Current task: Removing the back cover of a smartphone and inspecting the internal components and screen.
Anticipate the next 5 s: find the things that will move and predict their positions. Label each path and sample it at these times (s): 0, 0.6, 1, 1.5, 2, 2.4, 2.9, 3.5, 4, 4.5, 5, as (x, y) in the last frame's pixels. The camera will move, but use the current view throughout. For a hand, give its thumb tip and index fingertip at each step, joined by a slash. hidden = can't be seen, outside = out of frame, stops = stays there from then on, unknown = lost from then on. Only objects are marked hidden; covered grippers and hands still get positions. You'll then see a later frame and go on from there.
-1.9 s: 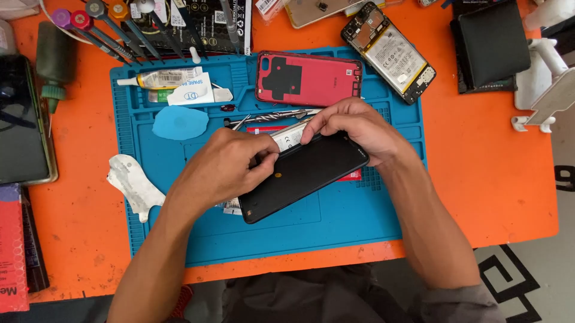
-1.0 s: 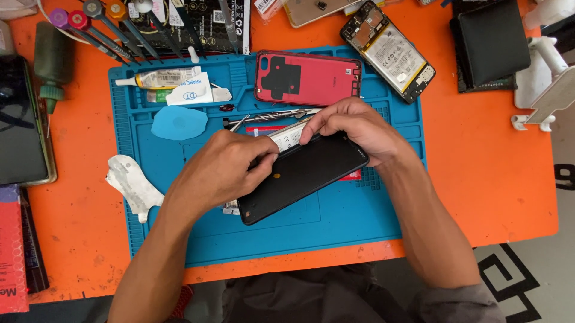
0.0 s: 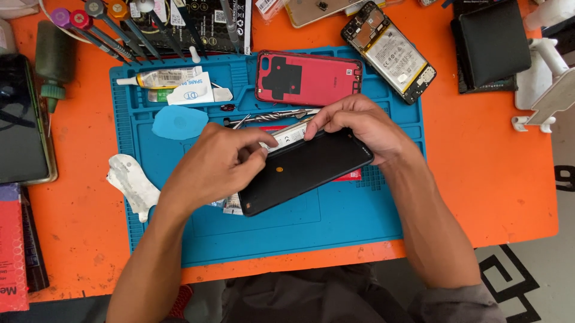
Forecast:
black phone back cover: (305, 171) (309, 187) (312, 193) (311, 196) stops
left hand: (257, 156)/(276, 151) (267, 161)/(279, 165) (274, 169)/(283, 172) (280, 173)/(284, 177) (280, 174)/(284, 178) (280, 176)/(286, 179) (281, 175)/(283, 181) (279, 176)/(282, 185) (283, 177)/(284, 182) (280, 176)/(279, 187) (278, 177)/(282, 184)
right hand: (332, 129)/(312, 133) (297, 161)/(293, 164) (297, 167)/(300, 176) (296, 169)/(298, 182) (297, 170)/(298, 181) (297, 170)/(298, 181) (297, 171)/(298, 182) (295, 172)/(295, 182) stops

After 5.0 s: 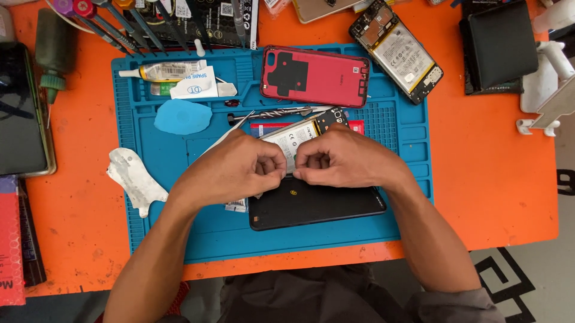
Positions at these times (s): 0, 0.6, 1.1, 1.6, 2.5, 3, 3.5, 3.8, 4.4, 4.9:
left hand: (282, 174)/(286, 181) (277, 173)/(285, 180) (287, 176)/(287, 185) (286, 180)/(288, 188) (286, 177)/(293, 184) (287, 157)/(291, 162) (287, 158)/(295, 154) (282, 151)/(289, 146) (284, 165)/(297, 160) (283, 168)/(296, 169)
right hand: (299, 174)/(303, 181) (301, 172)/(299, 176) (298, 174)/(307, 183) (305, 174)/(310, 185) (308, 171)/(308, 185) (310, 163)/(303, 167) (302, 158)/(302, 164) (305, 164)/(302, 166) (310, 171)/(292, 158) (305, 170)/(292, 162)

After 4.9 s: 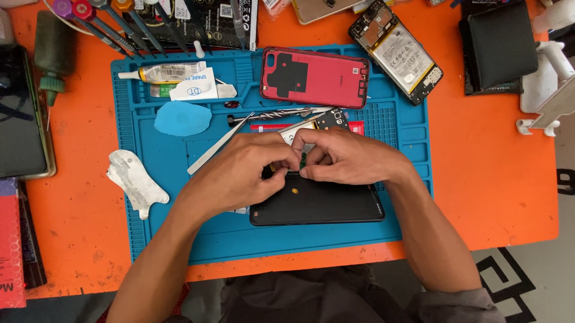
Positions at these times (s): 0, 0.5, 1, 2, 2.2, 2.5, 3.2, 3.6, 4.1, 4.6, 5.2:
left hand: (283, 169)/(297, 170) (282, 164)/(289, 158) (280, 164)/(288, 158) (289, 166)/(290, 157) (286, 169)/(291, 160) (284, 166)/(289, 158) (280, 167)/(286, 163) (283, 169)/(290, 164) (287, 172)/(287, 164) (283, 177)/(286, 169) (284, 179)/(285, 172)
right hand: (306, 171)/(293, 163) (305, 167)/(295, 161) (305, 165)/(299, 160) (305, 169)/(297, 156) (305, 169)/(295, 157) (302, 168)/(294, 156) (300, 170)/(301, 173) (299, 170)/(304, 173) (300, 169)/(299, 172) (301, 177)/(298, 181) (298, 178)/(300, 181)

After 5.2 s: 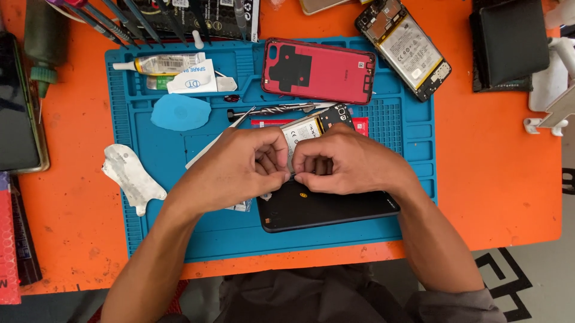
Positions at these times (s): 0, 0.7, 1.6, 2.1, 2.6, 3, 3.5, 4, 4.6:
black phone back cover: (326, 197) (325, 197) (326, 197) (323, 202) (321, 206) (320, 205) (315, 204) (321, 204) (321, 202)
left hand: (286, 178)/(286, 170) (285, 176)/(283, 171) (281, 176)/(282, 170) (286, 177)/(296, 177) (294, 177)/(298, 185) (297, 176)/(295, 185) (294, 175)/(294, 187) (294, 177)/(299, 184) (284, 177)/(298, 174)
right hand: (300, 177)/(302, 180) (299, 176)/(304, 180) (314, 167)/(312, 173) (322, 169)/(321, 166) (320, 173)/(320, 166) (318, 172)/(319, 164) (314, 170)/(319, 164) (317, 172)/(323, 164) (318, 172)/(324, 163)

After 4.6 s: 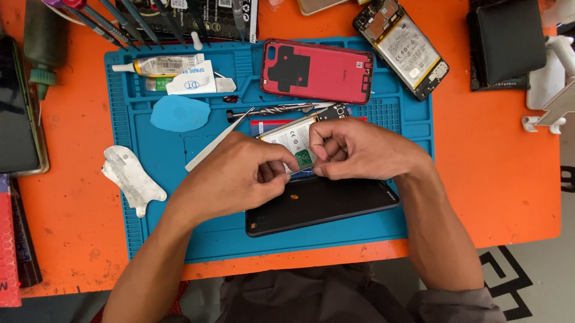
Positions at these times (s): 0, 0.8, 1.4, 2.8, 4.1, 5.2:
black phone back cover: (321, 202) (322, 208) (319, 209) (338, 222) (324, 207) (337, 169)
left hand: (284, 176)/(298, 174) (291, 179)/(292, 190) (293, 178)/(286, 195) (294, 192)/(301, 200) (289, 177)/(289, 188) (266, 130)/(276, 125)
right hand: (317, 171)/(323, 163) (317, 173)/(323, 164) (315, 171)/(321, 160) (324, 181)/(338, 166) (319, 169)/(329, 159) (343, 137)/(340, 125)

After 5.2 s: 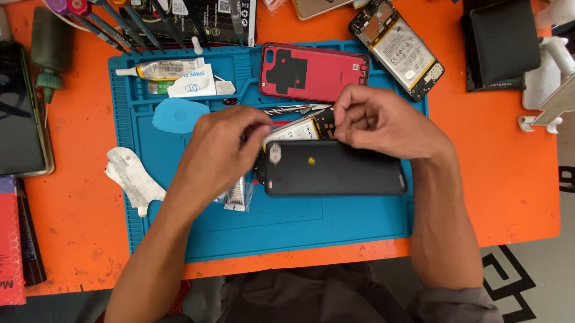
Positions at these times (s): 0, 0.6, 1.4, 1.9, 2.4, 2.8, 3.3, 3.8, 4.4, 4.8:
black phone back cover: (334, 168) (343, 164) (347, 128) (329, 120) (301, 122) (295, 131) (302, 129) stops
opened Oppo phone with green battery sticker: (290, 138) (300, 128) (272, 129) (226, 118) (278, 125) (285, 127) (286, 135) (292, 134) (306, 140) (299, 148)
left hand: (264, 130)/(274, 125) (287, 169)/(278, 136) (265, 135)/(264, 103) (193, 113)/(232, 85) (267, 124)/(261, 74) (297, 126)/(277, 66) (302, 142)/(274, 86) (310, 143)/(286, 99) (307, 153)/(314, 98) (292, 144)/(310, 101)
right hand: (339, 137)/(336, 125) (353, 129)/(346, 116) (376, 101)/(375, 96) (358, 122)/(346, 104) (305, 146)/(313, 88) (304, 145)/(321, 61) (315, 146)/(332, 69) (358, 99)/(318, 75) (350, 99)/(312, 87) (351, 97)/(311, 86)

